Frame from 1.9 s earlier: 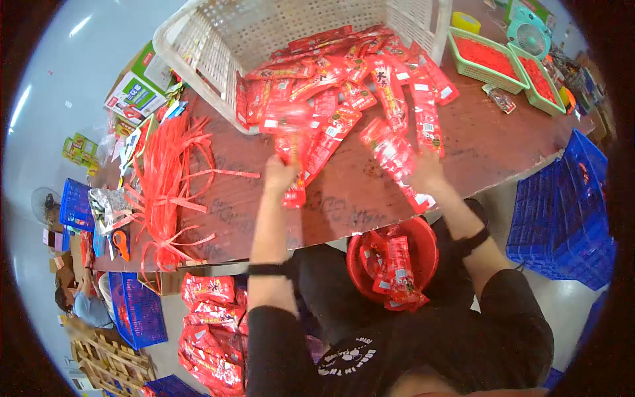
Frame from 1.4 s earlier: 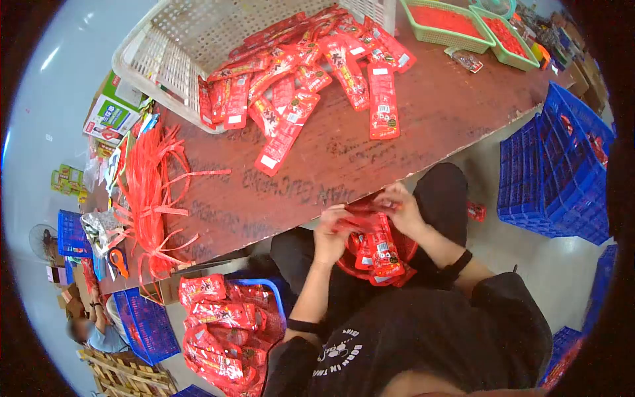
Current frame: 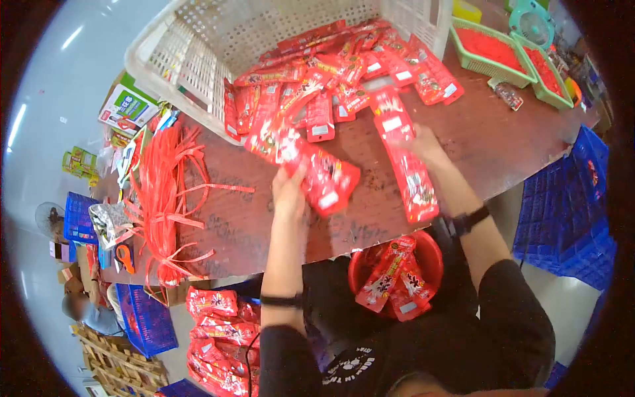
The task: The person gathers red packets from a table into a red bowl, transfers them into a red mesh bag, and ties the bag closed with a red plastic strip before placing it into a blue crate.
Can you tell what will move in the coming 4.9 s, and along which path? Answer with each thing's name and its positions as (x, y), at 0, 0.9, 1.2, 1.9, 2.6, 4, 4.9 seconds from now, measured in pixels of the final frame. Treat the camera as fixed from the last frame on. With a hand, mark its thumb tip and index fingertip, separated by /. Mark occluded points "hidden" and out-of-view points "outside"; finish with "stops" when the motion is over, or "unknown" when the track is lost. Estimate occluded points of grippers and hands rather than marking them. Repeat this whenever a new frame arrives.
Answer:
bunch of red packets: (306, 164) (375, 285) (375, 285) (375, 285) (375, 285) hidden hidden
bunch of red packets: (404, 154) (412, 277) (412, 277) (412, 277) (412, 277) hidden hidden
bunch of red packets: hidden hidden (261, 107) (283, 196) (320, 213) (374, 283) hidden
bunch of red packets: hidden hidden hidden (399, 134) (372, 195) (408, 283) hidden
bunch of red packets: hidden hidden hidden hidden hidden (286, 169) (366, 291)
left hand: (302, 164)/(301, 156) (354, 298)/(371, 279) (274, 103)/(249, 91) (274, 197)/(272, 188) (338, 231)/(329, 218) (296, 184)/(292, 177) (373, 243)/(377, 229)
right hand: (392, 143)/(396, 133) (430, 269)/(408, 257) (325, 68)/(336, 50) (423, 154)/(431, 134) (381, 208)/(378, 192) (402, 169)/(407, 154) (403, 293)/(384, 265)

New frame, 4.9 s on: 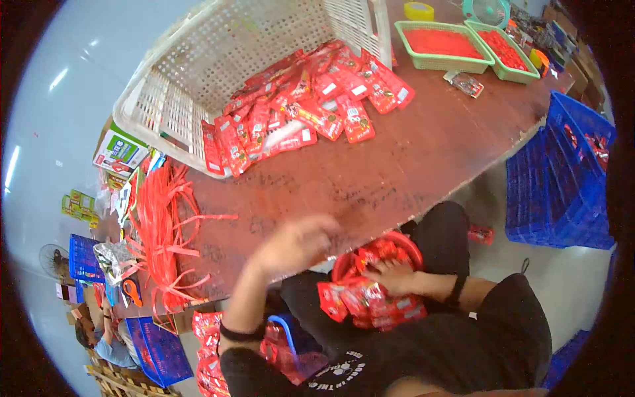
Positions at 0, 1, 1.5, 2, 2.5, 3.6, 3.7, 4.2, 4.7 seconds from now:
red snack packet: (233, 147) (242, 176) (244, 170) stops
red snack packet: hidden hidden hidden hidden (272, 240) (295, 223) stops
bunch of red packets: hidden (320, 166) (321, 203) (326, 227) (310, 232) (363, 289) (362, 289) hidden hidden
bunch of red packets: hidden (380, 98) (318, 154) (302, 170) (395, 180) (391, 275) (389, 275) hidden hidden
left hand: (328, 246)/(334, 234) (250, 203)/(242, 199) (337, 207)/(327, 187) (319, 235)/(315, 228) (338, 274)/(335, 266) (375, 269)/(377, 256) (370, 264)/(376, 246) (383, 258)/(382, 255) (351, 268)/(353, 268)
right hand: (388, 293)/(364, 269) (399, 122)/(398, 115) (348, 156)/(344, 139) (333, 186)/(336, 176) (389, 229)/(379, 212) (395, 315)/(383, 293) (398, 317)/(383, 300) (401, 267)/(400, 259) (395, 229)/(392, 227)

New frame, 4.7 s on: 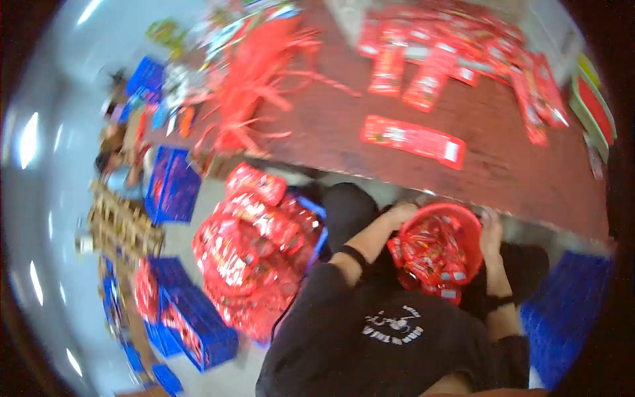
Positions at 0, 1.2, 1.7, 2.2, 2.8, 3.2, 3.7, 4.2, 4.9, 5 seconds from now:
red mesh bag of packets: (435, 253) (441, 260) (447, 272) (424, 322) (127, 305) (203, 303) (212, 280) (205, 278) stops
left hand: (426, 216)/(425, 218) (388, 257)/(384, 254) (412, 235)/(414, 231) (441, 346)/(447, 279) (174, 305)/(155, 287) (190, 276)/(185, 283) (226, 271)/(199, 270) (235, 280)/(208, 264) (234, 151)/(236, 154) (238, 131)/(232, 131)
right hand: (484, 213)/(482, 210) (461, 294)/(470, 283) (501, 258)/(496, 257) (435, 281)/(432, 273) (158, 361)/(157, 357) (247, 332)/(248, 331) (263, 320)/(245, 314) (250, 269)/(219, 244) (349, 47)/(357, 47) (356, 45)/(361, 44)

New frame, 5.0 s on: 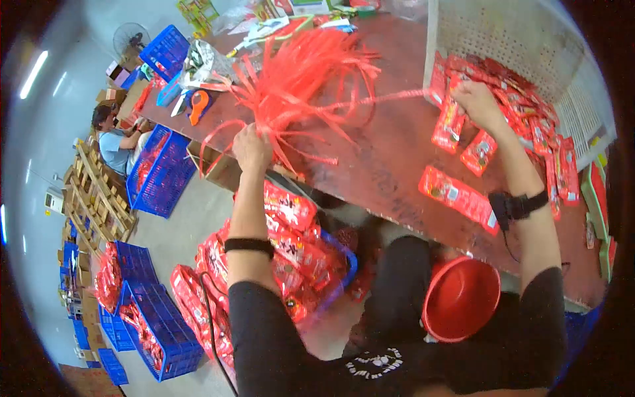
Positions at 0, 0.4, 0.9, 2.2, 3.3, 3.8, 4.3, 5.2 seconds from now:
bundle of red mesh bags: (298, 79) (317, 95) (323, 106) (338, 109) (311, 101) (319, 79) stops
single red mesh bag strip: hidden hidden hidden hidden (421, 144) (513, 110) (457, 246) (440, 358)
left hand: (278, 141)/(269, 137) (326, 167)/(303, 150) (320, 159)/(315, 152) (340, 152)/(334, 142) (289, 128)/(295, 127) (410, 121)/(392, 80) (335, 263)/(326, 262) (441, 334)/(441, 332)
right hand: (451, 95)/(451, 95) (335, 136)/(333, 124) (335, 157)/(337, 151) (357, 138)/(359, 132) (459, 92)/(453, 97) (514, 98)/(509, 97) (543, 217)/(542, 210) (459, 344)/(461, 326)

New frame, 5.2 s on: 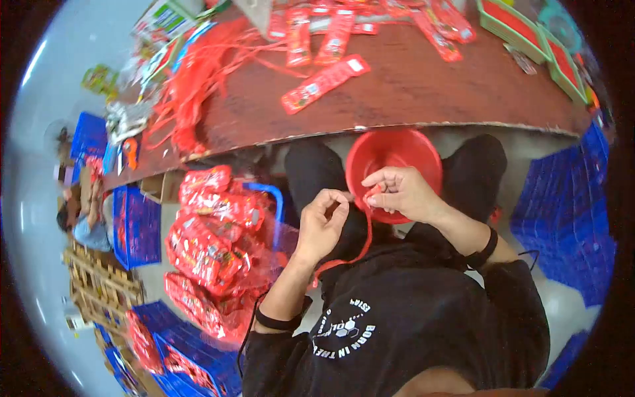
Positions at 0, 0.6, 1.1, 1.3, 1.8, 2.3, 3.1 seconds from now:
single red mesh bag strip: (365, 228) (294, 263) (368, 201) (382, 194) (377, 185) (397, 176) (392, 164)
left hand: (346, 202)/(347, 200) (197, 295)/(183, 294) (384, 206)/(384, 202) (390, 210)/(385, 203) (379, 176)/(383, 179) (394, 170)/(394, 176) (389, 162)/(386, 162)
right hand: (371, 202)/(364, 185) (360, 217)/(360, 218) (380, 194)/(378, 189) (384, 190)/(384, 180) (396, 186)/(395, 186) (408, 166)/(407, 164) (407, 155)/(402, 152)

